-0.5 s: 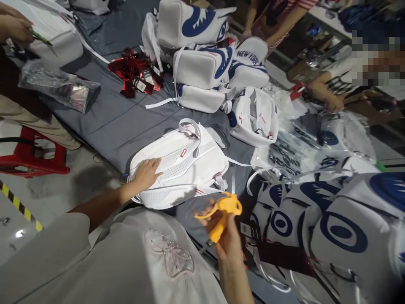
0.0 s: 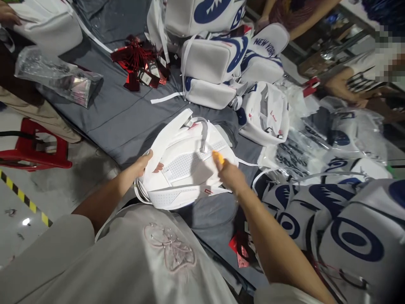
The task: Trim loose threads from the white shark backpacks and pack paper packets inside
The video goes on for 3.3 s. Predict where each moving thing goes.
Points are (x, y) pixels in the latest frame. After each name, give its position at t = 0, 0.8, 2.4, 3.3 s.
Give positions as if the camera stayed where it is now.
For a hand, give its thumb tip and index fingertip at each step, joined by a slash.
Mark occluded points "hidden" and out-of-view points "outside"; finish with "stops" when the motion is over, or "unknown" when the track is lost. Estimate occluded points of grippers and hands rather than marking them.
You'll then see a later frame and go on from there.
white shark backpack: (187, 162) (183, 164) (205, 176) (200, 171)
orange hand tool: (219, 160) (208, 181) hidden (164, 238)
left hand: (151, 151)/(161, 162) (167, 160)/(169, 165) (164, 194)/(168, 177) (167, 204)/(182, 194)
right hand: (216, 161)/(218, 168) (207, 179)/(214, 192) unknown

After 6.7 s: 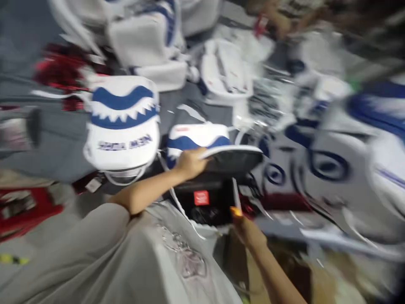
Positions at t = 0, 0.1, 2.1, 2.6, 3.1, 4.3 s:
white shark backpack: (206, 169) (209, 173) (224, 180) (217, 180) (213, 175) (181, 160)
orange hand tool: (237, 214) (212, 240) hidden (254, 274) (240, 240) (228, 195)
left hand: (213, 160)/(210, 158) (215, 153)/(212, 153) (200, 211)/(209, 199) (200, 190)/(192, 187) (191, 169)/(182, 175) (152, 189)/(157, 178)
right hand: (228, 221)/(229, 233) (215, 234)/(218, 244) unknown

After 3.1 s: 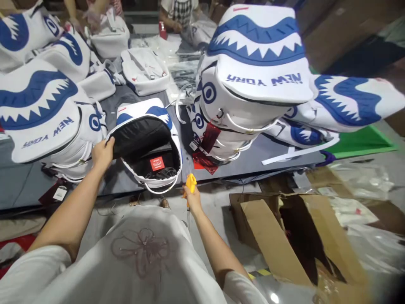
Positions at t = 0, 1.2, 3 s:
white shark backpack: (147, 142) (122, 143) (125, 159)
orange hand tool: (190, 183) (172, 154) (162, 150)
left hand: (113, 139)/(112, 149) (98, 173)/(103, 164) (62, 177)/(60, 178)
right hand: (184, 185)/(185, 184) (166, 151)/(170, 152) (156, 152)/(156, 153)

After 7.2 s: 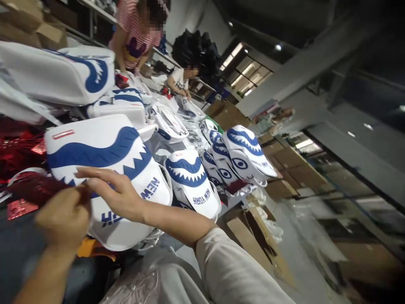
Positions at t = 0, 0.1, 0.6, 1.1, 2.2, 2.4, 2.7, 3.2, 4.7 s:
white shark backpack: (192, 184) (192, 184) (205, 184) (195, 179) (188, 169) stops
dark red hang tag: (85, 180) (106, 196) (241, 204) hidden (197, 209) (195, 209) (196, 209) (195, 222) (199, 212)
left hand: (82, 194)/(86, 190) (139, 203)/(141, 205) (224, 215)/(224, 209) (217, 210)/(215, 199) (196, 213)/(194, 211) (194, 210)/(194, 210) (196, 209)/(196, 210) (199, 213)/(195, 211) (201, 213)/(200, 214)
right hand: (79, 182)/(65, 176) (148, 199)/(135, 203) (242, 207)/(238, 206) (220, 205)/(219, 205) (207, 215)/(200, 209) (203, 213)/(198, 208) (202, 212)/(197, 210) (210, 207)/(205, 207) (205, 213)/(202, 216)

